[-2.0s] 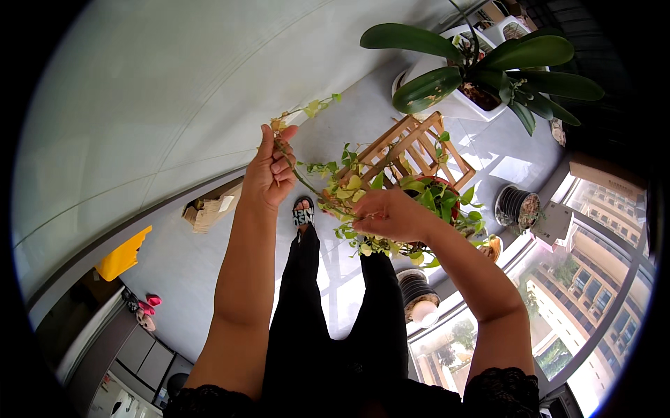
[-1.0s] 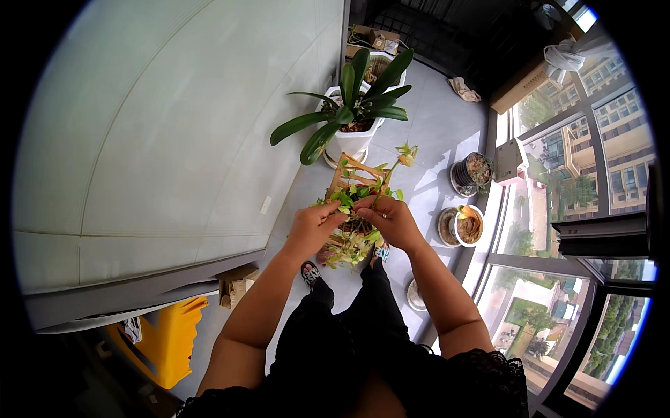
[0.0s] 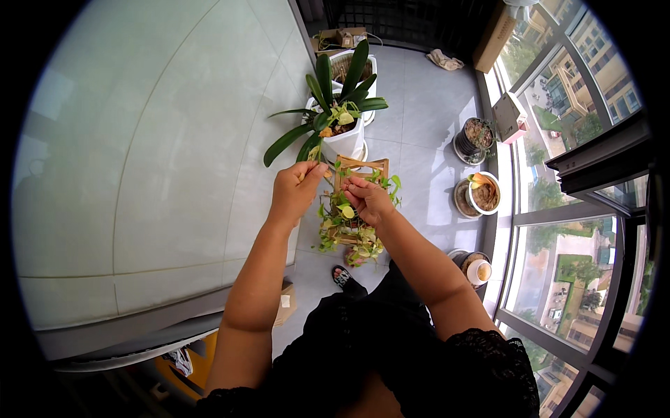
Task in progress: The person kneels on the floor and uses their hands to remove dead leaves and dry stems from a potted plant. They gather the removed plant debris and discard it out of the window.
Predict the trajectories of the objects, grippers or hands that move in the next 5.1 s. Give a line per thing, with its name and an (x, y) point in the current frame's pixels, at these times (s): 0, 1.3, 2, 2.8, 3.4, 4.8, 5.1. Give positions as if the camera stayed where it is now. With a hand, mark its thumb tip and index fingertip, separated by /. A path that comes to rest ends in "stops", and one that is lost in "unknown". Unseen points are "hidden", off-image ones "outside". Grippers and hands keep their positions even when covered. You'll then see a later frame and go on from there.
trailing pothos plant: (356, 212) (347, 210) (352, 216) (352, 216) (357, 207) (358, 199) (360, 199)
dry brown leaf scraps: hidden (305, 199) (278, 217) hidden hidden hidden hidden
left hand: (324, 167)/(324, 168) (331, 191)/(332, 187) (303, 203)/(309, 198) (303, 240)/(307, 235) (342, 226)/(341, 219) (380, 226)/(367, 210) (374, 214)/(364, 206)
right hand: (350, 185)/(348, 180) (355, 159)/(354, 163) (372, 162)/(372, 180) (361, 171)/(361, 183) (416, 193)/(418, 194) (392, 182)/(392, 180) (361, 133)/(360, 132)

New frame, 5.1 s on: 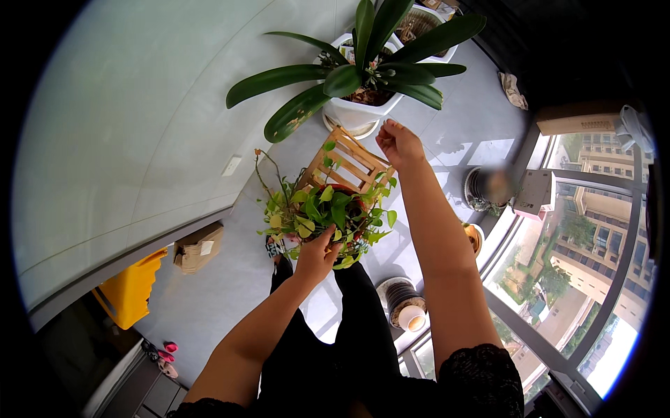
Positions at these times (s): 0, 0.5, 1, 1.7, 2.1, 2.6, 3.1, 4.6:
trailing pothos plant: (333, 214) (325, 215) (345, 224) (330, 216) (322, 214) (313, 214) (320, 209) (329, 218)
left hand: (340, 246)/(333, 226) (343, 246)/(338, 230) (364, 94)/(372, 100) (280, 158)/(279, 156) (317, 199)/(325, 197) (332, 223)/(338, 220) (298, 213)/(305, 206) (278, 187)/(283, 199)
right hand: (387, 125)/(386, 122) (360, 156)/(354, 151) (346, 213)/(345, 199) (369, 233)/(364, 230) (340, 191)/(338, 178) (339, 191)/(337, 185) (380, 100)/(380, 103) (363, 246)/(359, 239)

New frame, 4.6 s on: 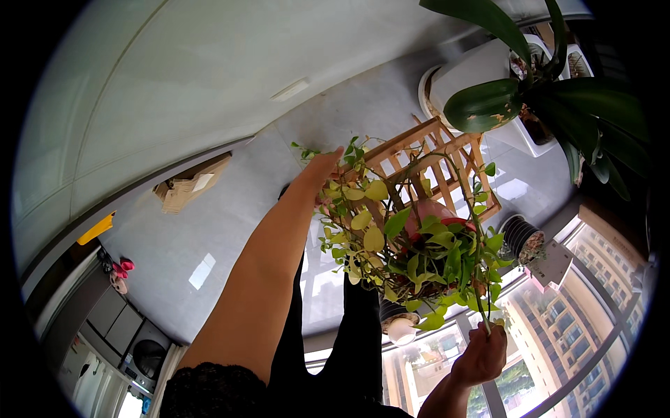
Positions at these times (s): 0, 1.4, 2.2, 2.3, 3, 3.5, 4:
trailing pothos plant: (424, 246) (464, 274) (469, 310) (466, 302) (439, 270) (501, 372) (506, 394)
left hand: (342, 148)/(336, 161) (407, 328)/(425, 312) (422, 353)/(439, 353) (415, 350)/(430, 349) (381, 335)/(390, 317) (376, 244)/(373, 247) (321, 182)/(314, 192)
right hand: (480, 331)/(486, 326) (449, 325)/(456, 319) (453, 362)/(458, 360) (454, 356)/(460, 351) (459, 324)/(473, 313) (542, 376)/(560, 361) (585, 375)/(602, 353)

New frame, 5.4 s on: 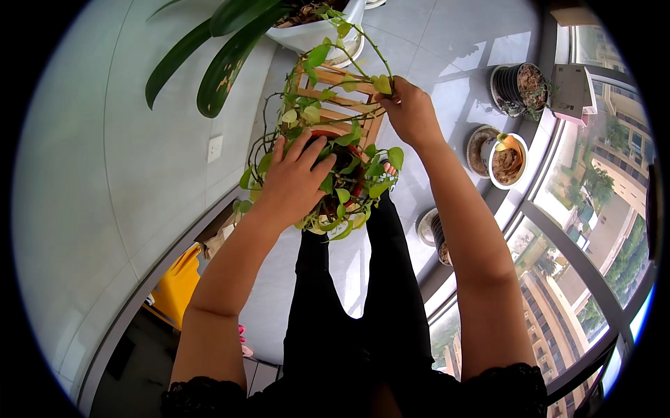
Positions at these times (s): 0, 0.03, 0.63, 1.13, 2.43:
left hand: (322, 186)/(331, 162) (318, 185)/(328, 162) (308, 193)/(318, 182) (289, 210)/(287, 194) (238, 227)/(229, 214)
right hand: (382, 97)/(388, 90) (381, 97)/(387, 90) (386, 119)/(388, 109) (391, 142)/(388, 130) (394, 153)/(390, 151)

